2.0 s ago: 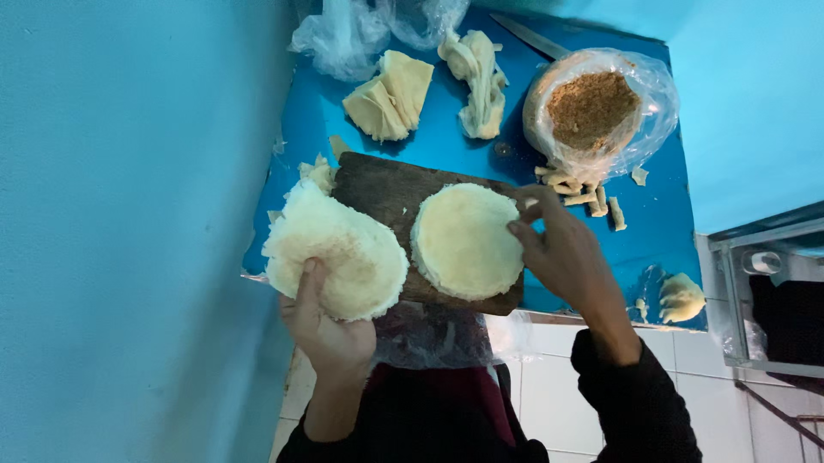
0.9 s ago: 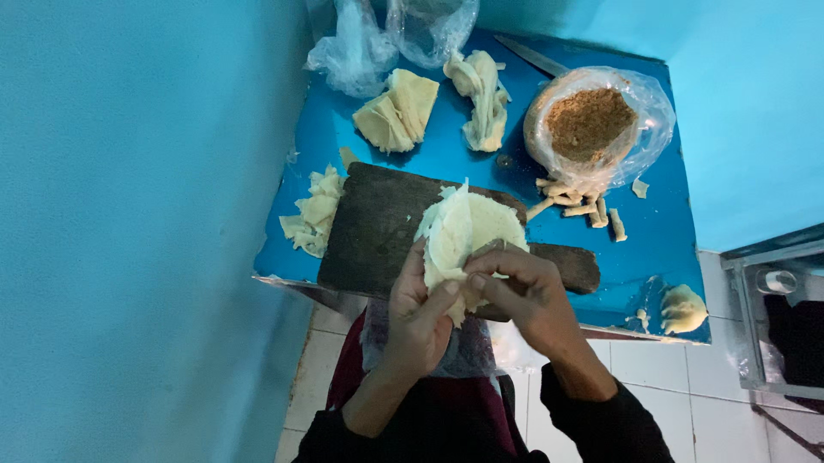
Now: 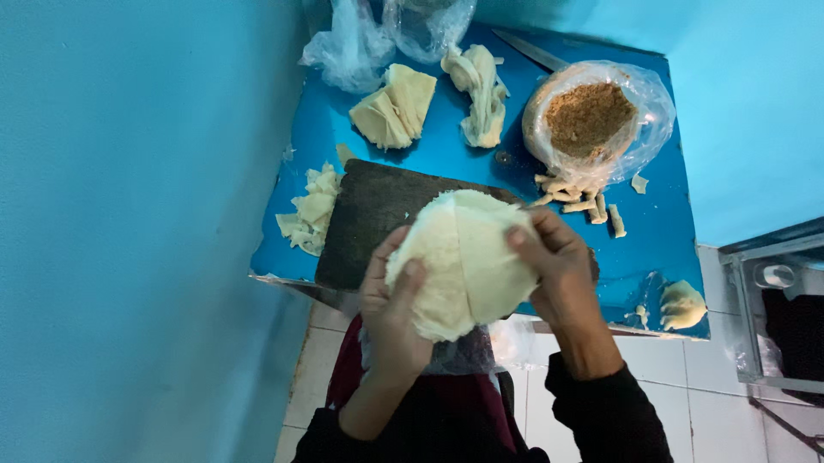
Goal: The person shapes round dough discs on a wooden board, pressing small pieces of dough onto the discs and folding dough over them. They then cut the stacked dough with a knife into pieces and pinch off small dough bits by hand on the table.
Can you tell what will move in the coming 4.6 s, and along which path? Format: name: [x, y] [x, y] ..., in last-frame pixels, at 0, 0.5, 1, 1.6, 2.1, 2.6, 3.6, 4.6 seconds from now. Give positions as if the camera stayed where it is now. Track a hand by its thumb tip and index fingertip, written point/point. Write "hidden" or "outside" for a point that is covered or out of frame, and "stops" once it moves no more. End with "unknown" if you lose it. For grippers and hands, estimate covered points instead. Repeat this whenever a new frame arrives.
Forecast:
bunch of thin dough wrappers: [429, 273] [264, 248] [316, 223] [421, 246] [397, 223] [415, 216] [453, 209] [442, 216]
thin round dough wrapper: [496, 255] [529, 212] [438, 205] [533, 228] [486, 206] [478, 189] stops
left hand: [417, 268]/[409, 235] [243, 253]/[235, 221] [301, 225]/[289, 201] [409, 250]/[392, 221] [385, 225]/[372, 201] [402, 217]/[393, 197] [456, 226]/[436, 188] [429, 214]/[427, 195]
right hand: [511, 231]/[510, 226] [545, 177]/[543, 160] [469, 189]/[464, 185] [529, 268]/[527, 259] [483, 246]/[484, 239] [497, 215]/[491, 200] [462, 224]/[463, 219] [453, 210]/[455, 207]

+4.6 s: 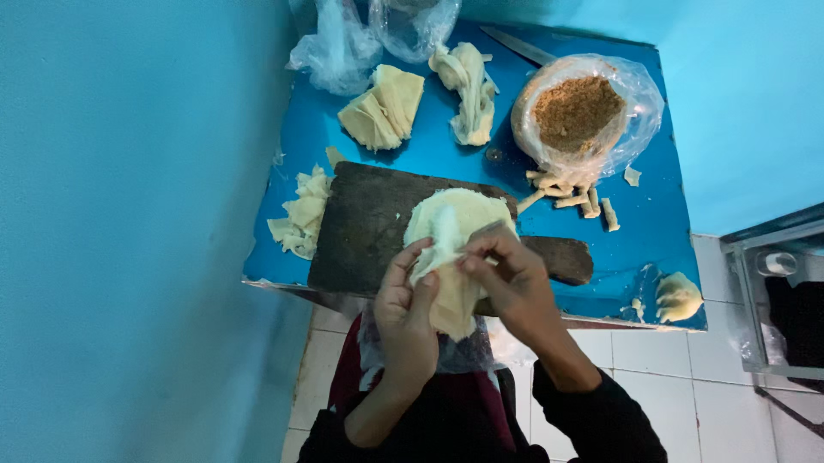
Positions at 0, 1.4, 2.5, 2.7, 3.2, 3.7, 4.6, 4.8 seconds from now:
bunch of thin dough wrappers: [448, 273] [447, 255] [294, 248] [263, 248] [327, 250] [392, 243] [359, 225] [343, 222]
thin round dough wrapper: hidden [474, 231] [487, 198] [409, 205] [445, 217] [357, 190] stops
left hand: [429, 273]/[424, 241] [431, 258]/[438, 249] [240, 258]/[240, 228] [203, 250]/[210, 224] [285, 247]/[289, 228] [368, 243]/[375, 231] [357, 252]/[347, 207] [343, 244]/[333, 203]
right hand: [464, 263]/[467, 257] [486, 229]/[491, 215] [523, 168]/[515, 173] [448, 173]/[440, 172] [484, 200]/[482, 191] [457, 255]/[472, 230] [379, 251]/[377, 250] [363, 257]/[358, 244]

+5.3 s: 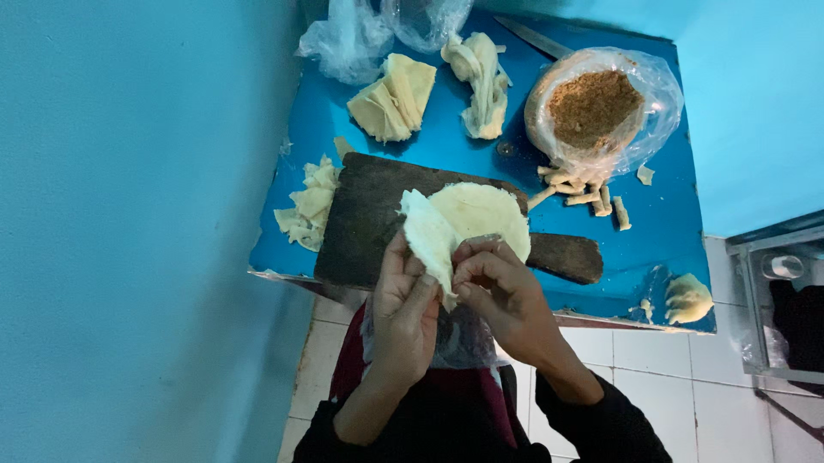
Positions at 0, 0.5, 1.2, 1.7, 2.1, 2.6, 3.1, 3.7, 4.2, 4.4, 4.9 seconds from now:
bunch of thin dough wrappers: [430, 240] [428, 234] [428, 257] [438, 266] [411, 269] [264, 284] [236, 269] [381, 270] [415, 259] [412, 266] [420, 263]
thin round dough wrapper: hidden hidden [445, 270] [465, 261] [478, 237] [570, 219] [404, 227] [483, 240] [445, 235] stops
left hand: [429, 273]/[410, 224] [448, 274]/[421, 220] [418, 273]/[401, 225] [419, 270]/[419, 230] [384, 257]/[396, 247] [206, 274]/[225, 251] [192, 262]/[209, 241] [354, 267]/[360, 248] [391, 282]/[416, 248] [390, 284]/[409, 251] [417, 287]/[415, 254]
right hand: [457, 293]/[458, 288] [459, 294]/[462, 280] [476, 243]/[472, 232] [482, 237]/[485, 231] [495, 212]/[491, 204] [580, 174]/[574, 174] [442, 198]/[439, 186] [504, 236]/[522, 195] [426, 286]/[428, 270] [429, 273]/[424, 274] [444, 271]/[441, 273]

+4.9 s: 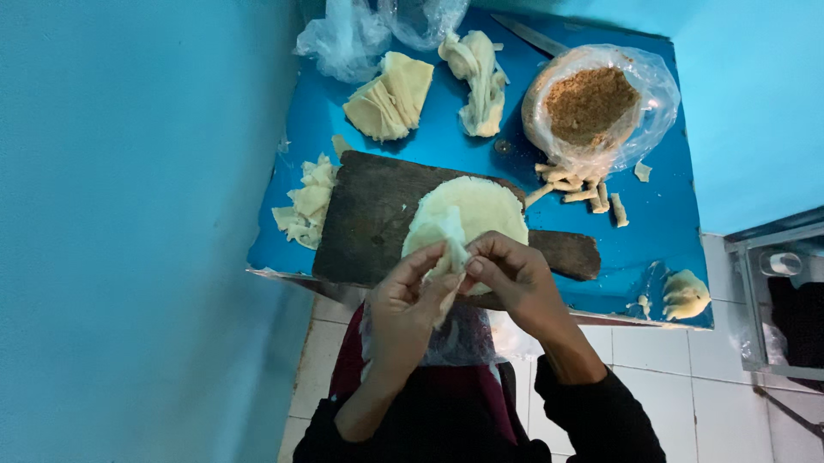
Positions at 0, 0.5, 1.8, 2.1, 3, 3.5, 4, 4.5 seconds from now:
bunch of thin dough wrappers: [449, 255] [450, 274] [364, 270] [335, 270] [431, 267] [420, 256] [462, 266] hidden
thin round dough wrapper: hidden [480, 261] [575, 223] [578, 221] [496, 227] [493, 218] [526, 228] [521, 228]
left hand: [448, 277]/[444, 246] [456, 287]/[440, 258] [321, 288]/[324, 257] [303, 284]/[313, 256] [490, 285]/[487, 260] [479, 265]/[474, 249] [521, 277]/[516, 260] [519, 274]/[510, 268]
right hand: [472, 262]/[468, 264] [486, 276]/[490, 253] [626, 196]/[613, 198] [603, 193]/[582, 183] [522, 200]/[532, 180] [520, 273]/[519, 253] [559, 271]/[556, 264] [555, 268]/[554, 261]

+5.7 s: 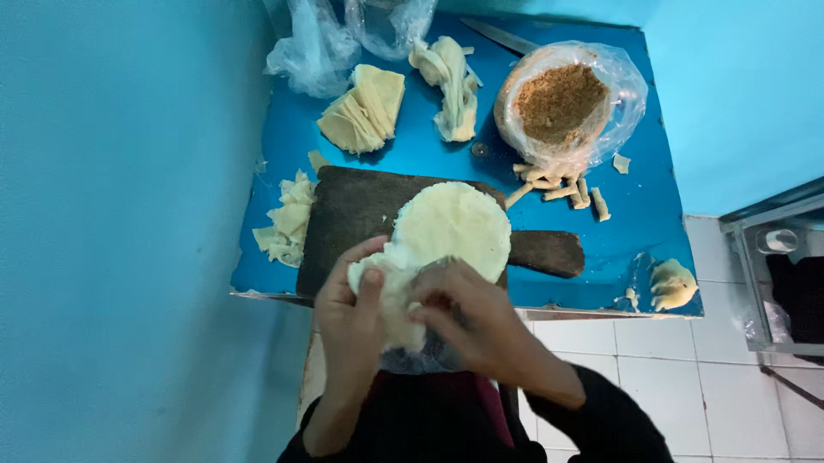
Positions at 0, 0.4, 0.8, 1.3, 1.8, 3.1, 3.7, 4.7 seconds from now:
bunch of thin dough wrappers: [393, 293] [406, 294] [390, 292] [396, 288] [351, 268] [369, 279] [367, 296] [355, 268]
left hand: [375, 268]/[380, 243] [369, 301]/[399, 265] [387, 303]/[379, 250] [411, 343]/[379, 268] [321, 294]/[349, 264] [357, 303]/[349, 261] [334, 282]/[341, 278] [344, 284]/[342, 262]
right hand: [416, 315]/[418, 292] [414, 311]/[415, 284] [409, 313]/[397, 286] [412, 277]/[413, 252] [368, 328]/[367, 297] [387, 287]/[388, 274] [390, 273]/[399, 260] [363, 294]/[371, 261]

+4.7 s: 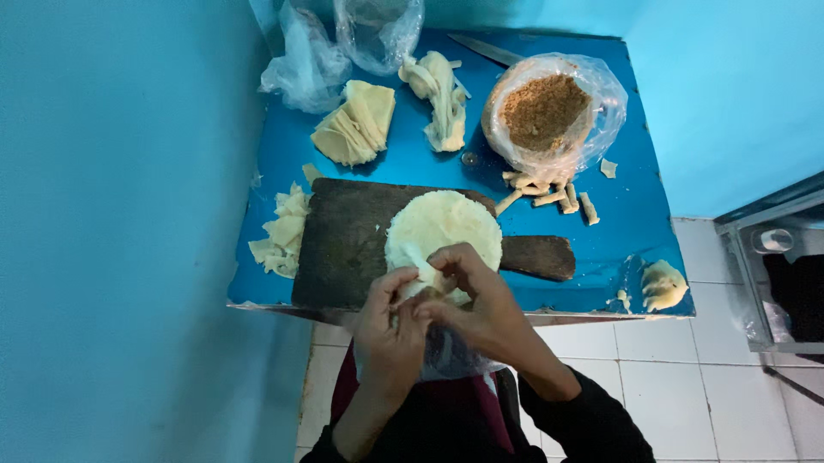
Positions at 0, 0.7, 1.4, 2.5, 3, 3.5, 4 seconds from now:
bunch of thin dough wrappers: [422, 278] [428, 297] [419, 289] [428, 301] [427, 293] [318, 317] hidden
thin round dough wrapper: hidden hidden hidden hidden hidden [510, 248] [409, 233]
left hand: [412, 294]/[409, 272] [419, 288]/[415, 275] [394, 292]/[395, 273] [411, 290]/[422, 281] [407, 294]/[420, 289] [287, 305]/[297, 292] [387, 286]/[379, 258]
right hand: [430, 304]/[438, 270] [459, 277]/[459, 269] [446, 280]/[447, 270] [450, 288]/[456, 264] [444, 290]/[451, 278] [517, 220]/[520, 217] [431, 220]/[439, 210]

